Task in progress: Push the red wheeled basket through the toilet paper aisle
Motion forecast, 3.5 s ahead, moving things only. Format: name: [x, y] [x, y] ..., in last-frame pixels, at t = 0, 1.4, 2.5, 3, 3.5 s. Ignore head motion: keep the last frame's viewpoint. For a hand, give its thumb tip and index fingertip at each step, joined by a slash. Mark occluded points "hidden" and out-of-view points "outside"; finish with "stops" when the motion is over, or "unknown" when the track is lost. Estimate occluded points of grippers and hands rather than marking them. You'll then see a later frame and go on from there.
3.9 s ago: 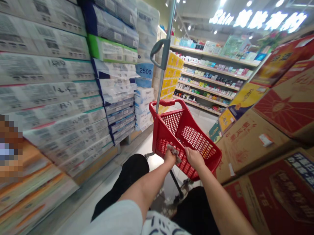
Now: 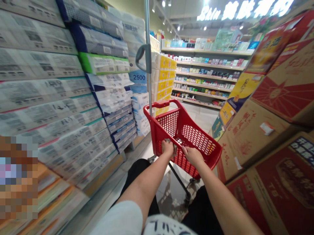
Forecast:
patterned beige cloth: hidden [177, 149] [189, 153] [190, 152] [184, 155]
right hand: [183, 146]/[184, 153] [185, 145]/[185, 151] [197, 141]/[191, 145] stops

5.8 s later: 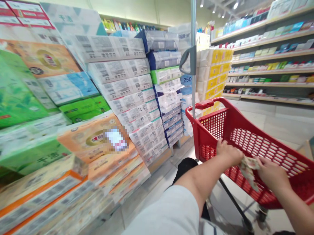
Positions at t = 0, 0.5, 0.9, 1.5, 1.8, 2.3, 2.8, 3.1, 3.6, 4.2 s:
red wheeled shopping basket: [243, 153] [242, 154] [242, 154] [234, 143] [233, 143] [231, 141] stops
patterned beige cloth: [249, 170] [251, 171] [253, 173] [253, 172] [248, 173] [241, 165] [233, 157] [226, 152] [237, 164] [231, 149]
left hand: [243, 157]/[239, 157] [247, 159]/[241, 158] [249, 161]/[244, 160] [254, 162]/[247, 161] [247, 160]/[243, 160] [242, 156]/[237, 155] [228, 137]/[224, 137] [226, 135]/[223, 136] [225, 134]/[224, 135] [224, 132]/[224, 135]

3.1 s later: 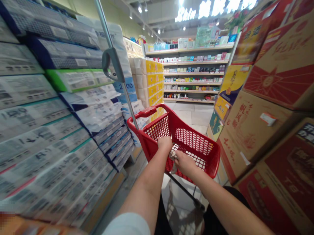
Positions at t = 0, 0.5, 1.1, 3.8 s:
patterned beige cloth: [173, 159] [182, 166] [176, 153] [178, 156]
right hand: [175, 158]/[174, 157] [183, 160]/[181, 162] [178, 152]/[175, 150] [181, 157]/[176, 151]

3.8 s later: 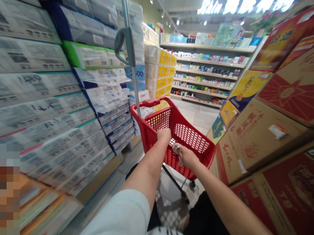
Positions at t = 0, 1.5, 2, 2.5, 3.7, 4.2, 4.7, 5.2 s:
patterned beige cloth: [177, 151] [173, 151] [179, 151] [171, 154] [178, 153] [174, 160] [178, 156] [176, 157]
right hand: [179, 152]/[175, 145] [179, 155]/[174, 146] [183, 156]/[176, 147] [179, 156]/[170, 148] [182, 156]/[178, 149] [180, 160]/[177, 152] [181, 159]/[179, 154] [178, 158]/[173, 152]

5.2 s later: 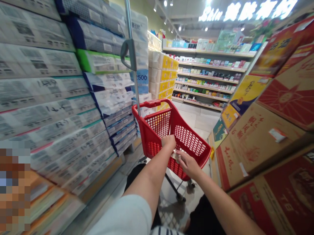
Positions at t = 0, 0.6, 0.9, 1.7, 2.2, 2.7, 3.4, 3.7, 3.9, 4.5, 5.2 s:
right hand: [180, 159]/[175, 153] [182, 153]/[180, 155] [181, 162]/[177, 155] unknown

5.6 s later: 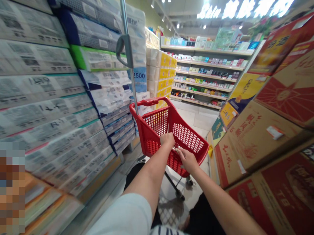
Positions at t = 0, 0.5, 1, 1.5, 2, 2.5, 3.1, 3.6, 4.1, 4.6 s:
red wheeled shopping basket: [169, 136] [169, 136] [169, 136] [169, 136] [169, 136] [169, 136] [173, 136] [175, 136] [181, 142] [187, 142]
patterned beige cloth: [177, 150] [178, 151] [178, 151] [177, 151] [176, 152] [176, 152] [181, 160] [171, 157] [176, 179] [177, 183]
left hand: [172, 136]/[172, 137] [172, 136]/[172, 137] [172, 136]/[172, 137] [172, 136]/[172, 137] [172, 136]/[172, 137] [172, 136]/[172, 137] [175, 133]/[174, 134] [163, 138]/[157, 131] [167, 145]/[160, 137] [170, 145]/[164, 138]
right hand: [180, 152]/[176, 149] [180, 152]/[177, 150] [180, 152]/[177, 152] [180, 154]/[177, 151] [180, 159]/[174, 152] [179, 158]/[174, 152] [180, 160]/[181, 164] [172, 157]/[172, 156] [173, 171]/[173, 166] [166, 171]/[169, 166]

